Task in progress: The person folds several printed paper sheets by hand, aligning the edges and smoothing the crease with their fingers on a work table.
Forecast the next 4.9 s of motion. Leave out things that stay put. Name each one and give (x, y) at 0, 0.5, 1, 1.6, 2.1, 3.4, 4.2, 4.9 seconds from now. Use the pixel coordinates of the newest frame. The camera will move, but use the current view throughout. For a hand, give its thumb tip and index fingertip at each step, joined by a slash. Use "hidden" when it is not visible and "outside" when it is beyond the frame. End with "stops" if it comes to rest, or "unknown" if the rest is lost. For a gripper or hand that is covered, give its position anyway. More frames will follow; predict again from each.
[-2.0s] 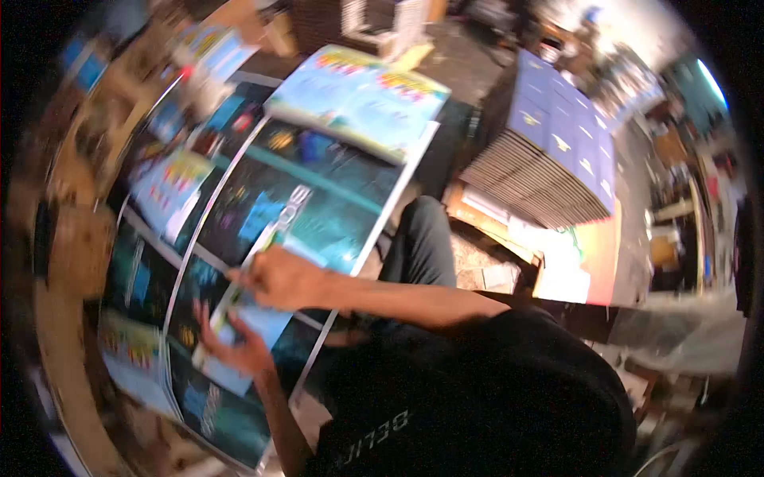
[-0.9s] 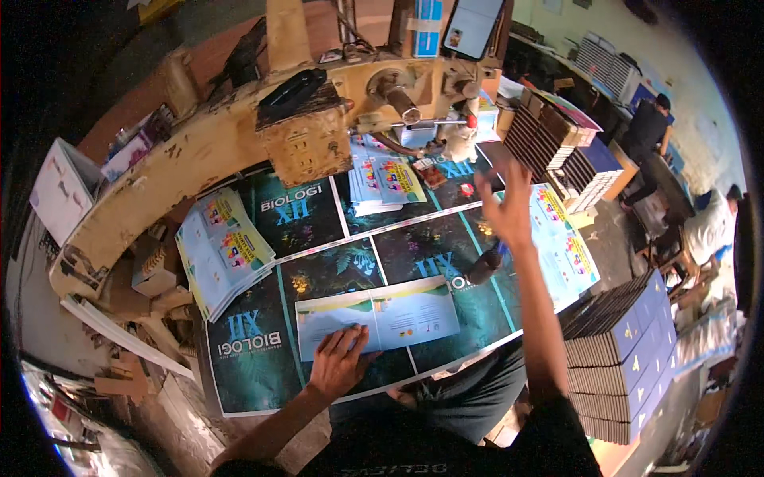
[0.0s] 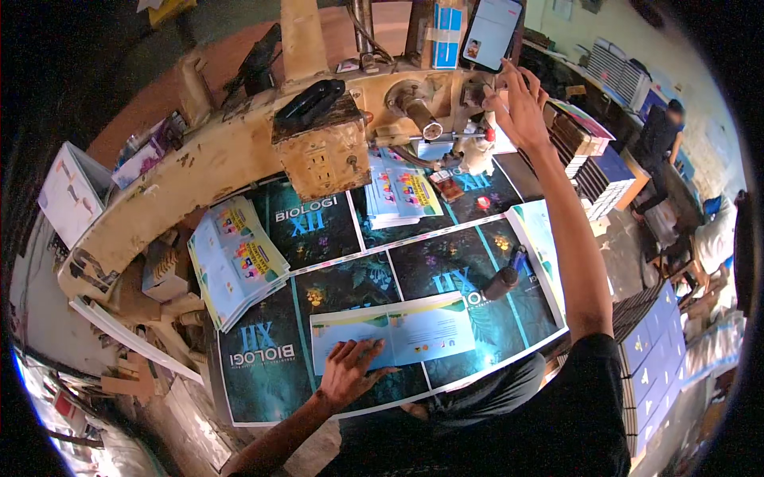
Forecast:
left hand: (389, 371)/(380, 344) (377, 363)/(378, 342) (385, 367)/(382, 339) (383, 369)/(380, 345) (383, 367)/(381, 344) (366, 358)/(376, 348) (368, 360)/(376, 344) (373, 356)/(368, 316)
right hand: (489, 92)/(502, 65) (506, 131)/(513, 122) (483, 259)/(486, 278) (483, 258)/(485, 279) (487, 257)/(486, 270) (506, 210)/(513, 205) (493, 72)/(497, 51) (509, 254)/(502, 276)

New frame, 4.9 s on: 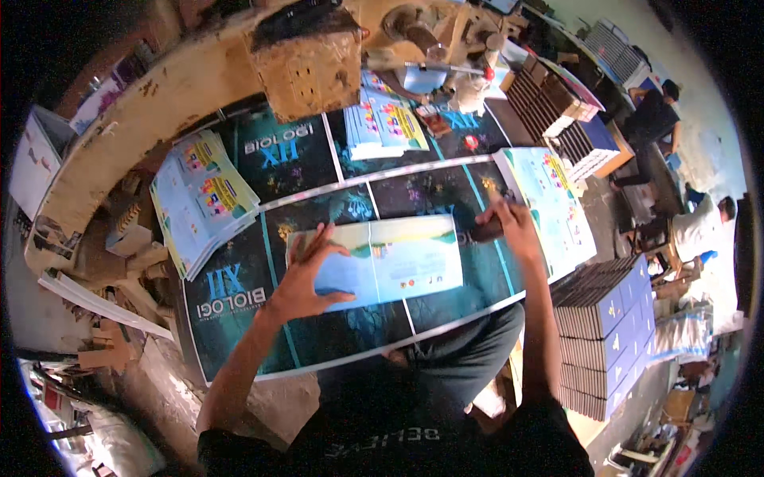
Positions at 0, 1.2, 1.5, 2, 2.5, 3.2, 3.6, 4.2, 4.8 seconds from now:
dark brown cylindrical creasing tool: (486, 230) (327, 327) (396, 319) (466, 283) (438, 304) (414, 301) (503, 221) (515, 220) (515, 220)
left hand: (350, 299)/(343, 255) (326, 255)/(321, 221) (341, 265)/(331, 225) (395, 277)/(419, 254) (394, 285)/(422, 262) (389, 283)/(411, 260) (467, 344)/(466, 333) (462, 355)/(469, 345) (379, 255)/(360, 228)
right hand: (497, 195)/(487, 218) (299, 339)/(331, 333) (373, 323)/(402, 323) (455, 255)/(453, 289) (424, 309)/(425, 309) (394, 296)/(392, 304) (527, 188)/(507, 202) (510, 183)/(515, 185) (417, 299)/(458, 234)

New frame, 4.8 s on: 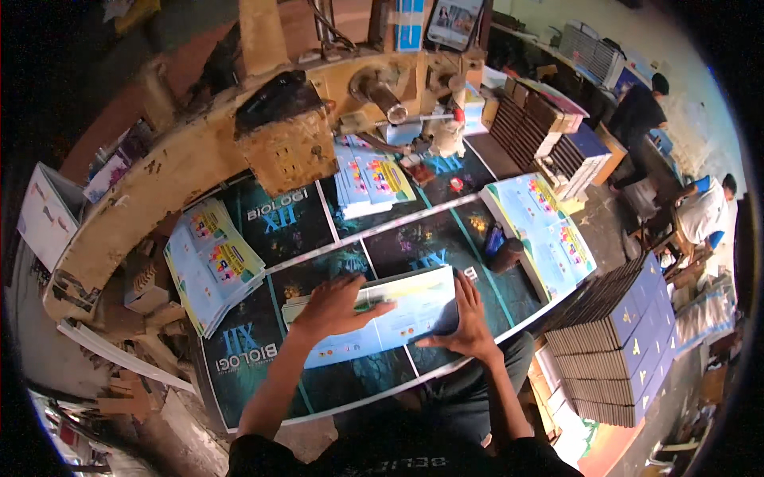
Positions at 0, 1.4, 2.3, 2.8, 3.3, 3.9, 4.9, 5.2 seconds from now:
folded bundle of blue printed sheets: (372, 316) (395, 325) (335, 325) (349, 325) (358, 342) (336, 376) (211, 259) (225, 264)
left hand: (382, 305)/(363, 281) (357, 294)/(367, 300) (289, 311)/(318, 296) (333, 339)/(307, 314) (258, 324)/(299, 311) (279, 362)/(279, 339) (203, 293)/(211, 287) (239, 334)/(236, 323)
right hand: (423, 342)/(456, 276) (445, 315)/(443, 305) (384, 334)/(380, 317) (395, 337)/(412, 322) (405, 351)/(399, 319) (425, 343)/(405, 323) (452, 338)/(452, 331) (526, 306)/(527, 299)

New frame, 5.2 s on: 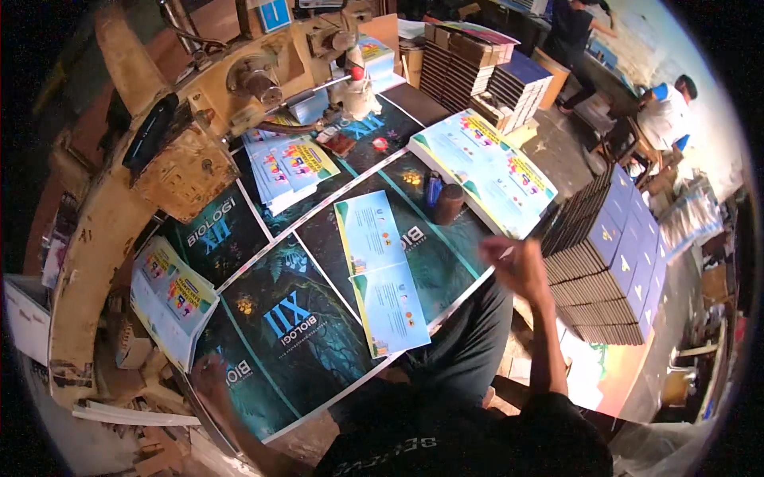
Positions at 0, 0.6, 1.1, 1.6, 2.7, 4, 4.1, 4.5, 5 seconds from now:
single creased blue printed sheet: (382, 273) (383, 278) (392, 283) (371, 314) (344, 332) (345, 323) (350, 327) (413, 274) (360, 214)
batch of flat blue printed cover sheets: (487, 169) (487, 169) (487, 169) (487, 169) (489, 166) (506, 84) (438, 96) (335, 313) (282, 288)
left hand: (214, 358)/(209, 349) (412, 361)/(408, 305) (394, 374)/(404, 311) (383, 371)/(389, 325) (389, 308)/(391, 298) (310, 328)/(258, 325) (299, 326)/(259, 324) (257, 317)/(265, 309) (245, 310)/(230, 297)
right hand: (485, 254)/(484, 246) (481, 214)/(490, 200) (483, 212)/(493, 201) (482, 208)/(491, 196) (483, 209)/(492, 204) (639, 130)/(636, 106) (605, 144)/(607, 117) (396, 368)/(376, 350) (400, 286)/(405, 268)

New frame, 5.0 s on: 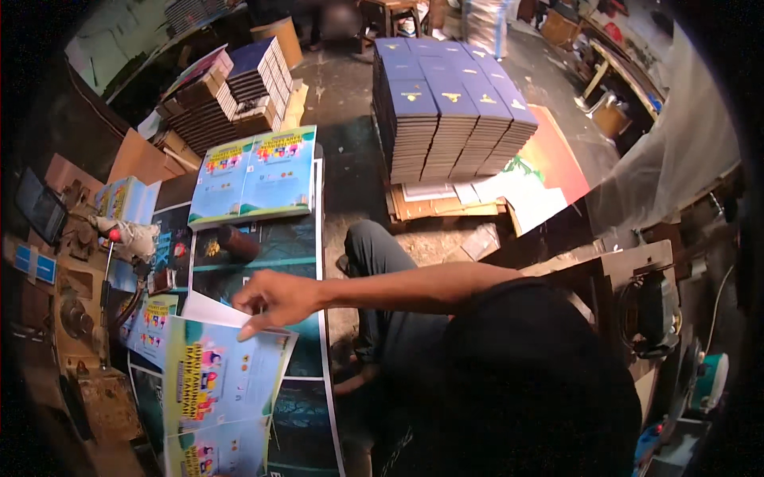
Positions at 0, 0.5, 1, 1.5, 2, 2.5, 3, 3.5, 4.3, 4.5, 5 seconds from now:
batch of flat blue printed cover sheets: (221, 411) (248, 422) (247, 370) (244, 375) (241, 380) (244, 377) stops
left hand: (235, 444)/(224, 445) (246, 461)/(227, 470) (240, 408)/(233, 409) stops
right hand: (252, 339)/(250, 321) (271, 378)/(266, 359) (58, 219)/(40, 199) (45, 198)/(36, 181) (53, 200)/(43, 185) (52, 199)/(43, 182) (53, 194)/(44, 181) (75, 213)/(53, 183) (64, 215)/(52, 199) (64, 216)/(53, 198) (65, 215)/(53, 189)

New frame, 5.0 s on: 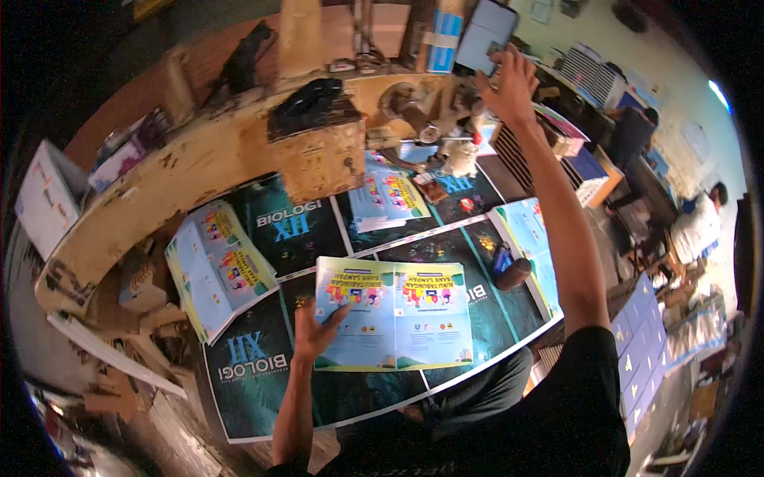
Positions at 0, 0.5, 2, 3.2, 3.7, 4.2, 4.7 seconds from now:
batch of flat blue printed cover sheets: (394, 314) (392, 316) (374, 300) (384, 320) stops
left hand: (348, 308)/(340, 298) (345, 307)/(337, 297) (299, 311)/(281, 307) (333, 329)/(320, 316) stops
right hand: (479, 72)/(498, 52) (486, 73)/(509, 72) (453, 322)/(458, 302) (451, 84)/(484, 70) (463, 96)/(489, 80) (460, 89)/(481, 77) (459, 89)/(476, 78)

